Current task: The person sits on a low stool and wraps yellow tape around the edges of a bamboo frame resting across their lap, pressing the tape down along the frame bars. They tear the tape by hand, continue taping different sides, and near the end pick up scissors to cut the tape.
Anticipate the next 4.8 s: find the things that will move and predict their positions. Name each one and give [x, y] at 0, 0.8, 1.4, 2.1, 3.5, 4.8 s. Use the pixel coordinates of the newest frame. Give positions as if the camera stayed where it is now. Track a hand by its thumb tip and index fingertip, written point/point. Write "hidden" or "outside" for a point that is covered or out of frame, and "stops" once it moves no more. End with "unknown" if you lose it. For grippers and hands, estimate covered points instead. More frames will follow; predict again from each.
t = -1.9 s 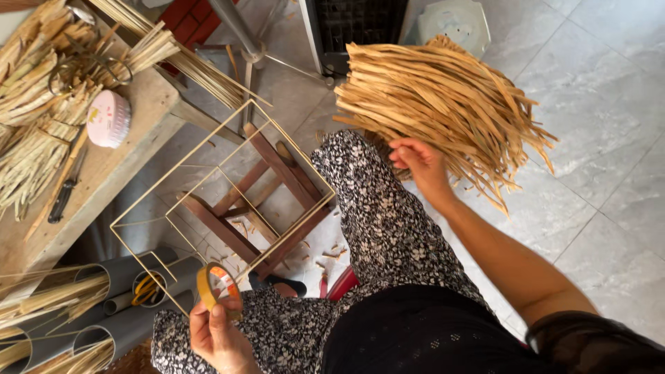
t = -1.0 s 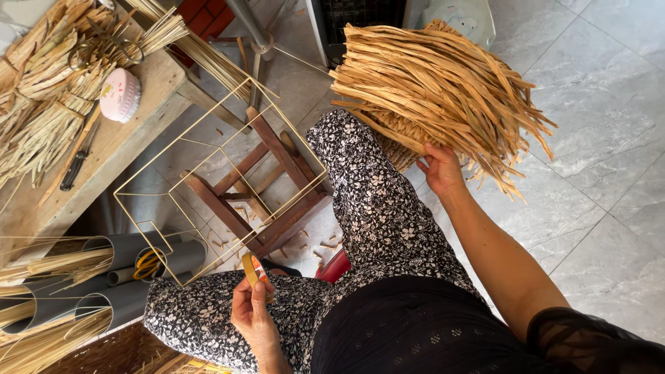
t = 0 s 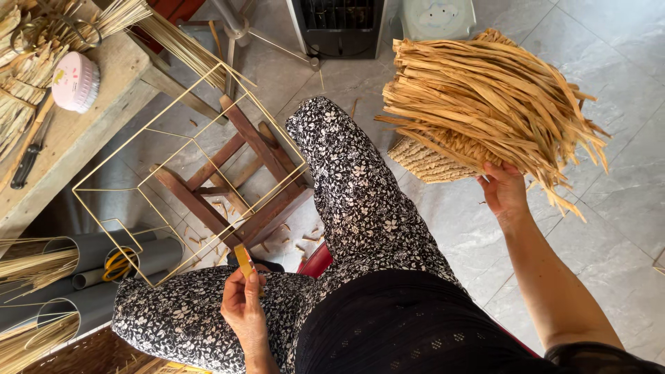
yellow tape roll: [245, 264] [247, 264] [245, 266] [268, 257] [265, 223] [264, 245]
single dried water hyacinth strand: [499, 166] [482, 170] [510, 85] [520, 151] stops
left hand: [252, 275]/[250, 268] [254, 274]/[251, 266] [253, 277]/[250, 269] [258, 275]/[266, 256] [248, 264]/[230, 247] [259, 270]/[248, 263]
right hand: [488, 163]/[494, 149] [530, 151]/[523, 161] [545, 74]/[529, 84] [373, 179]/[366, 178] [285, 255]/[281, 239] [290, 260]/[284, 246]

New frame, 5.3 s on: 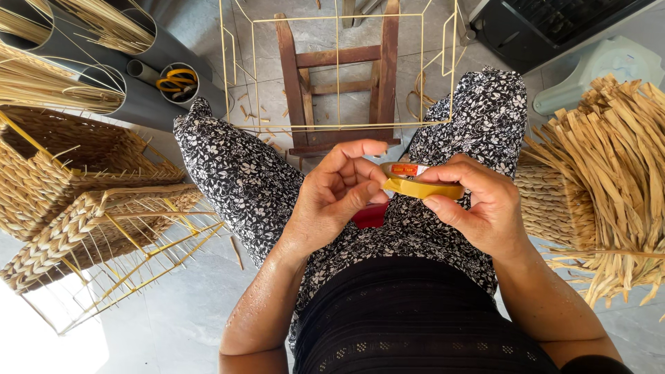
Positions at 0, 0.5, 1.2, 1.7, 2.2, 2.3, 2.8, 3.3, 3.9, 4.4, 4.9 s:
yellow tape roll: [421, 181] [406, 194] [353, 134] [381, 137] [383, 136] [379, 138] [316, 149] [311, 121] [415, 98] [578, 44] [544, 42]
rectangular basket frame: [338, 60] [338, 60] [338, 54] [356, 64] [358, 73] [353, 73] [349, 62] [350, 64] [355, 72] stops
left hand: [378, 188]/[382, 153] [345, 188]/[342, 167] [281, 159]/[272, 139] [312, 171]/[302, 149] [318, 160]/[310, 139] [311, 161]/[302, 141] [231, 141]/[214, 130] [232, 131]/[227, 126] [231, 134]/[234, 127] [222, 139]/[225, 134] [220, 139]/[217, 127]
right hand: [426, 198]/[426, 177] [405, 206]/[403, 191] [346, 147]/[360, 132] [382, 143]/[392, 125] [382, 143]/[394, 124] [378, 146]/[388, 125] [328, 174]/[326, 148] [310, 134]/[311, 126] [413, 90]/[395, 86] [557, 58]/[573, 55] [523, 53]/[540, 50]

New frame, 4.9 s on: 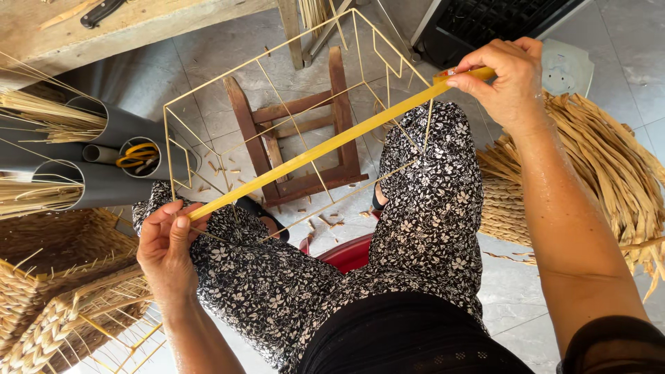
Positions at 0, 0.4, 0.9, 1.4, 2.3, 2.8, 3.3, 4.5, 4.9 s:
yellow tape roll: [464, 78] [441, 92] [414, 101] [410, 102] [401, 98] [413, 146] [436, 239] [515, 220] [503, 199]
rectangular basket frame: [299, 130] [300, 129] [301, 129] [300, 123] [289, 130] [299, 134] [357, 201] [319, 221] [326, 220]
left hand: [183, 217]/[177, 206] [194, 213]/[186, 211] [234, 193]/[231, 193] [302, 164]/[295, 161] [402, 115]/[397, 103] [443, 112]/[423, 114] [386, 283]/[352, 276] [276, 304]/[268, 293] [264, 300]/[258, 292]
right hand: [453, 81]/[467, 77] [445, 85]/[448, 84] [436, 87]/[435, 89] [435, 88]/[430, 92] [426, 90]/[422, 99] [446, 104]/[439, 113] [439, 257]/[461, 225] [520, 262]/[522, 226] [483, 227]/[501, 204]

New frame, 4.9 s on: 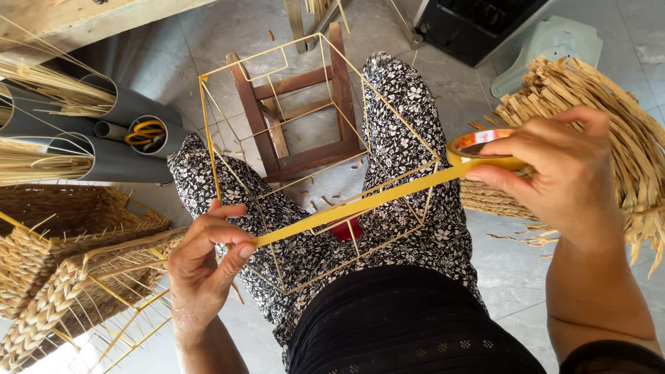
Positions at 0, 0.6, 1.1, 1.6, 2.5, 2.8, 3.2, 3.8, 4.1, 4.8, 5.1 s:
yellow tape roll: [488, 150] [454, 142] [445, 155] [418, 155] [414, 153] [434, 153] [423, 174] [337, 255] [260, 196] [277, 197] [453, 105]
rectangular basket frame: [312, 166] [313, 167] [306, 163] [308, 163] [307, 162] [306, 153] [306, 167] [353, 155] [332, 141] [323, 132] [322, 137]
left hand: [254, 247]/[249, 239] [245, 238]/[244, 235] [250, 236]/[253, 228] [260, 226]/[253, 221] [397, 174]/[396, 154] [419, 160]/[414, 156] [402, 202]/[394, 187] [251, 242]/[244, 228] [201, 187]/[208, 177] [223, 204]/[222, 186] [220, 198]/[216, 191]
right hand: [469, 179]/[486, 155] [440, 159]/[453, 141] [431, 169]/[423, 155] [420, 157]/[424, 150] [428, 157]/[427, 138] [423, 172]/[428, 137] [413, 179]/[418, 165] [341, 220]/[352, 194] [268, 195]/[289, 174] [324, 228]/[303, 183] [467, 128]/[455, 99]

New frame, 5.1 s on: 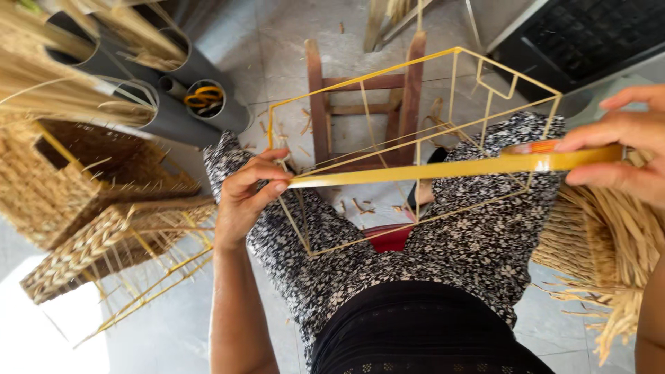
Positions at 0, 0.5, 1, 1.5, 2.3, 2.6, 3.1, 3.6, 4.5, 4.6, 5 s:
yellow tape roll: [563, 155] [612, 86] [581, 86] [552, 98] [569, 99] stops
left hand: [287, 187]/[285, 179] [271, 177]/[272, 178] [267, 174]/[270, 177] [270, 172]/[274, 171] [275, 167]/[279, 171] [276, 167]/[280, 170] [275, 166]/[280, 170] [279, 167]/[286, 151] [364, 153]/[355, 155] [372, 149]/[370, 138] [404, 138]/[392, 152]
right hand: [562, 178]/[559, 146] [577, 93]/[587, 89] [548, 84]/[558, 86] [550, 85]/[533, 92] [431, 132]/[430, 119] [431, 129]/[433, 121] [436, 118]/[440, 112] [424, 127]/[420, 123] [419, 132]/[419, 128] [419, 130]/[419, 127] [420, 134]/[421, 133]

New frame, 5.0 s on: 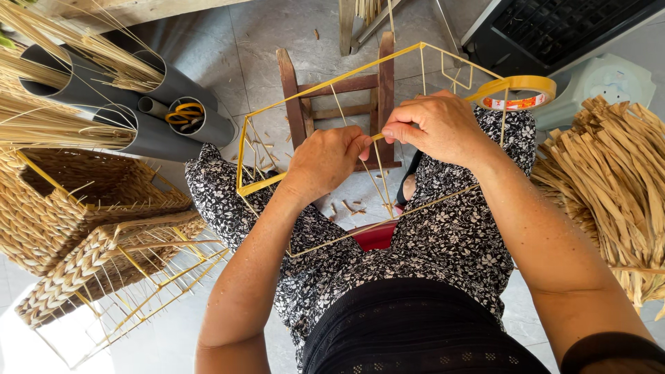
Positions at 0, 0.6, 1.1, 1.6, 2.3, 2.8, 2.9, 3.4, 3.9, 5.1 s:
yellow tape roll: [515, 93] [515, 93] [515, 93] [484, 83] [476, 212] [376, 258] [365, 272] [471, 292] [599, 200] [509, 209]
rectangular basket frame: [370, 150] [369, 147] [358, 142] [335, 145] [451, 176] [390, 183] [387, 189] [384, 194] [382, 192] [381, 186]
left hand: [371, 137]/[363, 151] [293, 169]/[295, 166] [412, 108]/[421, 74] [474, 63]/[457, 69] [395, 173]/[384, 177] [322, 228]/[318, 212] [307, 249]/[303, 230] [320, 293]/[317, 271] [308, 276]/[305, 265] [347, 260]/[337, 255]
right hand: [387, 131]/[389, 131] [381, 125]/[376, 119] [455, 83]/[445, 64] [498, 91]/[503, 68] [481, 211]/[495, 200] [365, 270]/[377, 250] [371, 286]/[387, 262] outside/[483, 307] [569, 228]/[597, 206] [494, 217]/[492, 200]

